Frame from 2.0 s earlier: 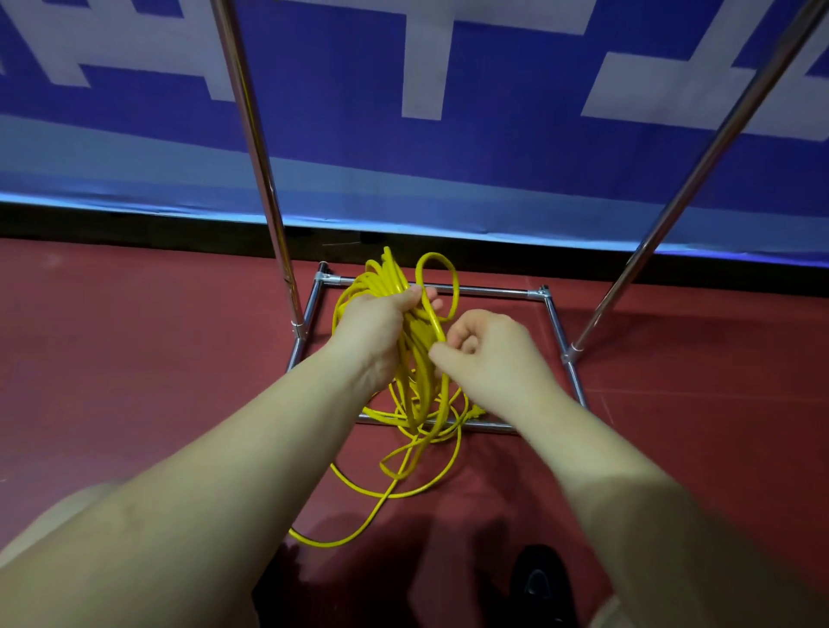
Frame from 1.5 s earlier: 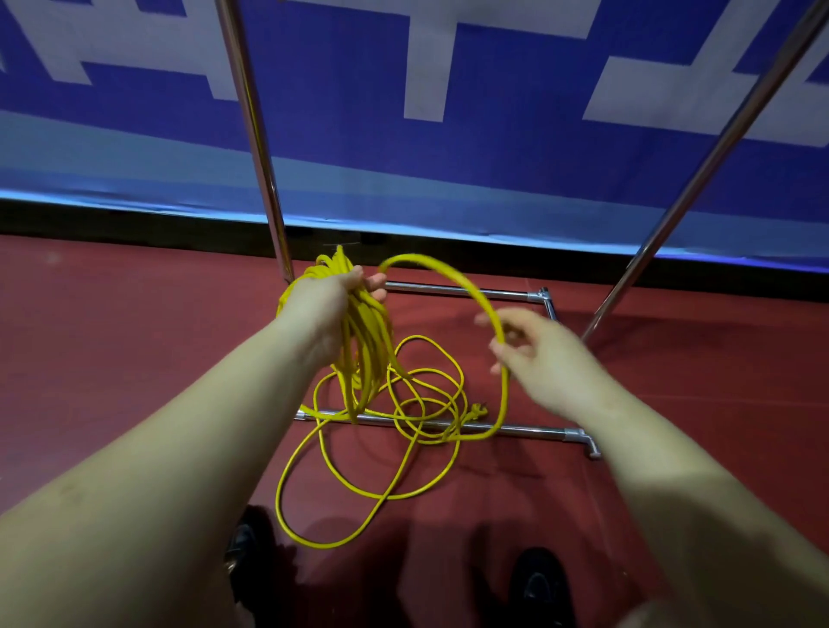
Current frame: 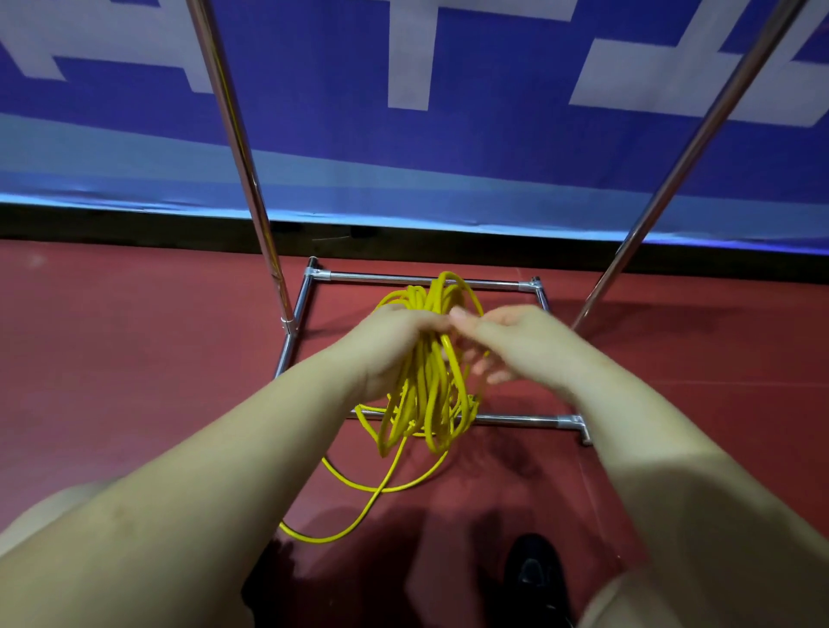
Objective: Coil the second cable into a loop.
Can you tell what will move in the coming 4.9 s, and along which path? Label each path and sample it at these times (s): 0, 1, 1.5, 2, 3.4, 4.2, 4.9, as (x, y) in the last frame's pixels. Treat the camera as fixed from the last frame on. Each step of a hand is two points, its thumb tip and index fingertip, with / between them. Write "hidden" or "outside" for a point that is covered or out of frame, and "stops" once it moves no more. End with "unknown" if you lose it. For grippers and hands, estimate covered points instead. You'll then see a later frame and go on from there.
yellow extension cable: (422, 366) (350, 306) (433, 362) (415, 351) (435, 355) (361, 324) (427, 350)
left hand: (455, 326)/(454, 332) (399, 275)/(376, 279) (482, 359)/(462, 346) (429, 297)/(440, 300) (471, 327)/(464, 327) (367, 249)/(366, 253) (479, 348)/(439, 340)
right hand: (445, 316)/(456, 350) (513, 291)/(508, 295) (509, 273)/(505, 280) (435, 354)/(458, 363) (485, 283)/(479, 306) (492, 361)/(488, 362) (510, 271)/(498, 282)

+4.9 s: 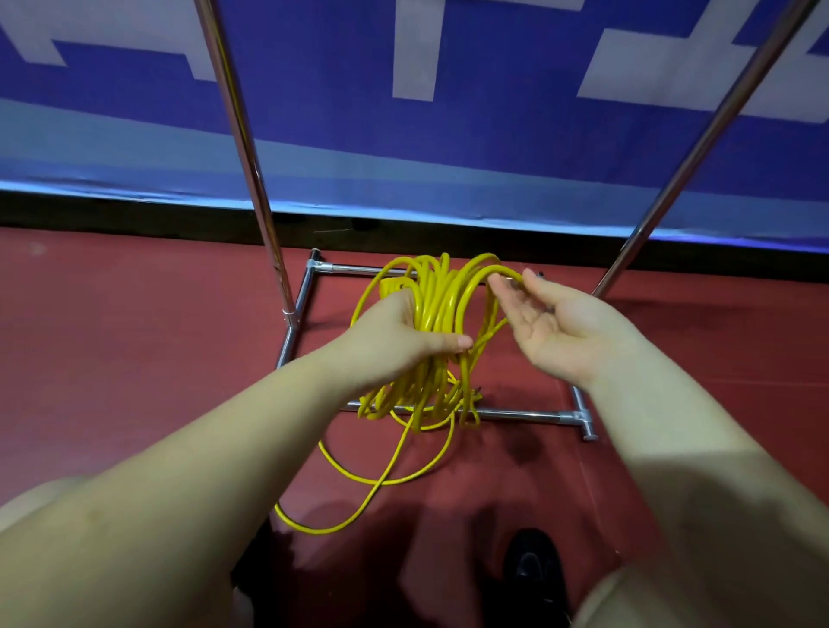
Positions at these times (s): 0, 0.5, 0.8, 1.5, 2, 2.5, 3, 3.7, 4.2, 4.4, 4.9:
yellow extension cable: (430, 343) (392, 327) (352, 312) (427, 362) (407, 348) (358, 315) (352, 285) (412, 317) (398, 320) (384, 318) (312, 299)
left hand: (484, 342)/(442, 334) (407, 261)/(408, 269) (376, 249)/(380, 259) (508, 353)/(457, 349) (433, 280)/(430, 293) (381, 242)/(375, 255) (432, 241)/(379, 259) (473, 306)/(436, 294) (431, 264)/(408, 264) (406, 255)/(401, 259) (321, 220)/(324, 232)
right hand: (516, 265)/(503, 276) (442, 388)/(453, 394) (491, 328)/(489, 314) (486, 274)/(486, 285) (445, 388)/(454, 382) (503, 377)/(493, 379) (546, 245)/(545, 242) (504, 263)/(499, 261) (422, 332)/(446, 329) (421, 356)/(446, 358) (486, 340)/(479, 323)

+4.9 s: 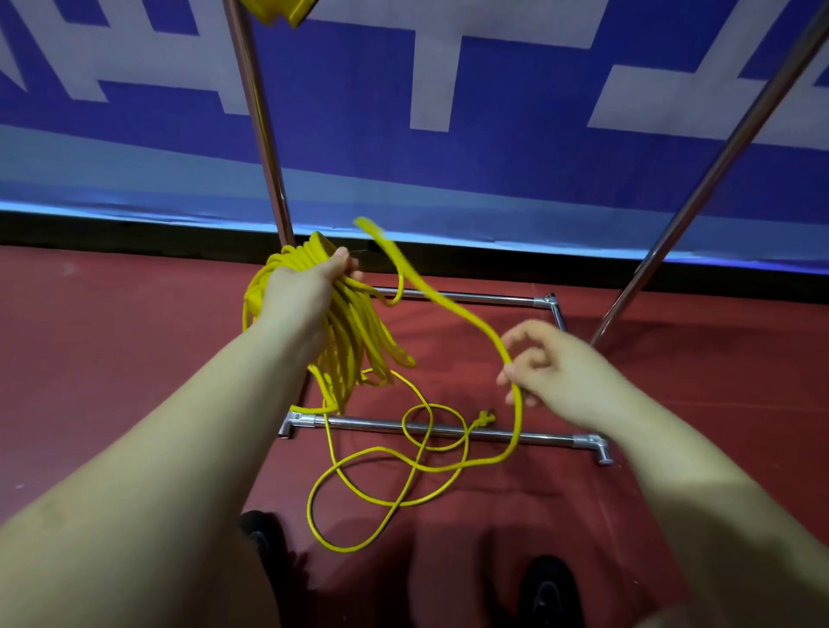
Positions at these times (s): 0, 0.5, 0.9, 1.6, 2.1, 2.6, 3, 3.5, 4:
yellow extension cable: (339, 326) (398, 353) (430, 375) (403, 359) (350, 328) (416, 348) (428, 364) (389, 343) (375, 346)
left hand: (348, 252)/(351, 263) (437, 307)/(430, 322) (486, 346)/(466, 346) (417, 306)/(428, 305) (365, 276)/(373, 264) (474, 328)/(437, 323) (487, 327)/(451, 331) (399, 277)/(391, 280) (398, 286)/(404, 296)
right hand: (504, 367)/(499, 352) (499, 328)/(487, 310) (484, 306)/(485, 302) (434, 374)/(446, 391) (511, 358)/(508, 365) (528, 303)/(526, 304) (509, 278)/(491, 306) (454, 436)/(470, 436) (536, 326)/(523, 307)

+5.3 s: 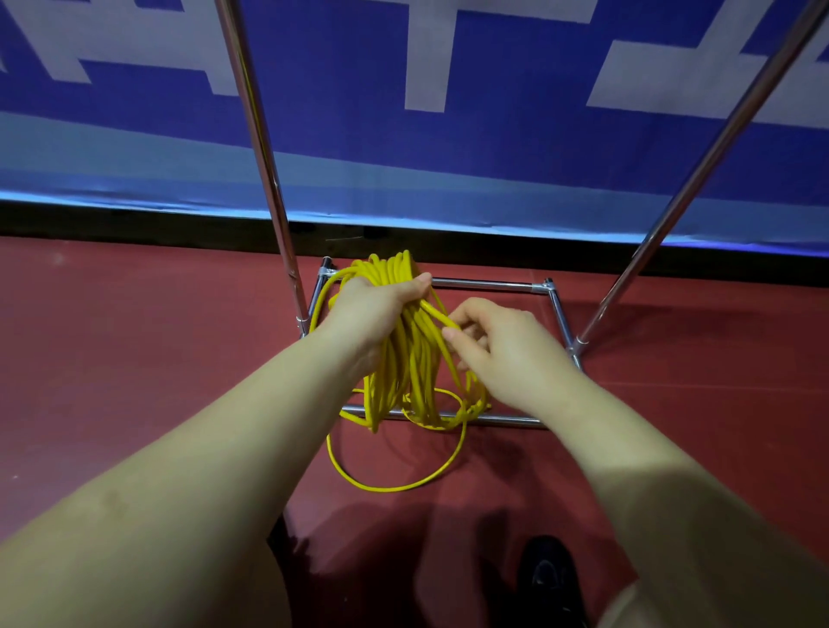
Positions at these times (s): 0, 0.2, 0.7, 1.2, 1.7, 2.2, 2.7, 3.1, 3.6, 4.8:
yellow extension cable: (402, 343) (369, 321) (361, 307) (444, 353) (407, 349) (344, 318) (395, 339) (427, 356) (409, 345) (435, 360)
left hand: (433, 280)/(423, 287) (385, 252)/(383, 263) (423, 275)/(380, 279) (516, 344)/(467, 318) (444, 299)/(428, 295) (357, 245)/(350, 253) (440, 302)/(427, 305) (480, 324)/(472, 319) (428, 288)/(423, 291) (500, 341)/(455, 324)
right hand: (440, 329)/(441, 333) (471, 408)/(489, 420) (521, 298)/(518, 306) (520, 281)/(520, 291) (440, 347)/(458, 344) (489, 393)/(482, 379) (481, 317)/(472, 314) (468, 304)/(456, 286) (443, 367)/(457, 356) (507, 283)/(503, 291)

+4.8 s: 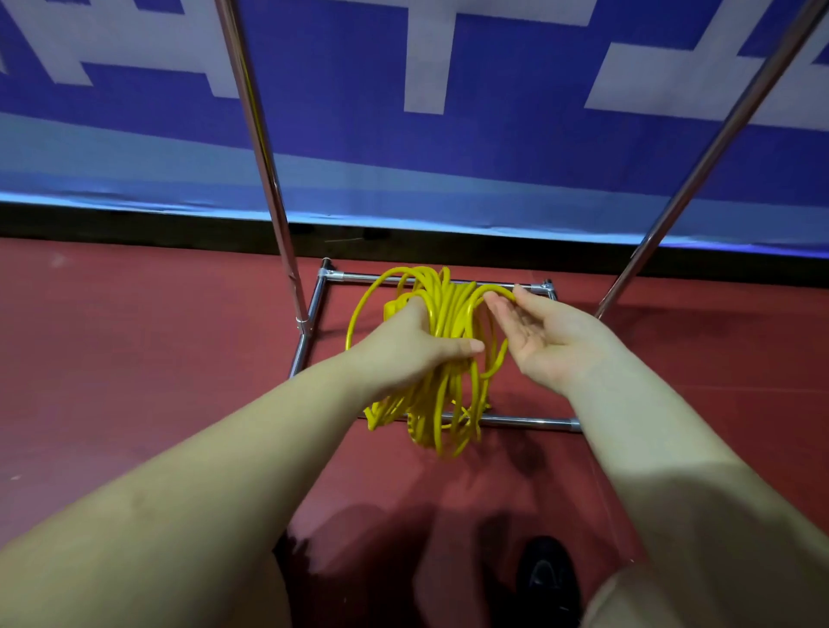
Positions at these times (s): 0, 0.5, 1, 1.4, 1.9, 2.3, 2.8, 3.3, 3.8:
yellow extension cable: (434, 360) (402, 345) (358, 329) (399, 338) (441, 372) (413, 349) (395, 349) (361, 314) (361, 302)
left hand: (498, 341)/(454, 324) (427, 288)/(417, 296) (374, 255)/(371, 266) (432, 300)/(427, 301) (508, 369)/(475, 347) (446, 296)/(441, 304) (415, 282)/(416, 296) (367, 245)/(365, 252) (419, 283)/(376, 277)
right hand: (506, 283)/(502, 291) (439, 388)/(454, 380) (500, 359)/(506, 347) (510, 315)/(505, 319) (485, 294)/(487, 296) (437, 325)/(449, 349) (428, 363)/(432, 356) (496, 426)/(489, 431) (519, 304)/(517, 305)

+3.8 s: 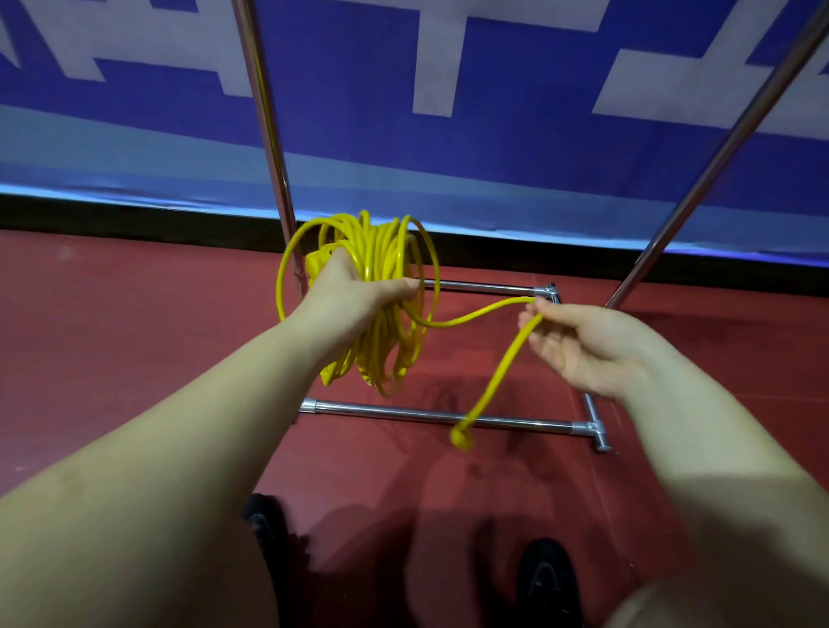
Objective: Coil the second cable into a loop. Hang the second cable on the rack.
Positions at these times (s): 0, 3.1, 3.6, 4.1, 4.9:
yellow extension cable: (370, 300) (667, 322) hidden hidden hidden
right hand: (527, 305)/(525, 307) outside/(712, 7) unknown

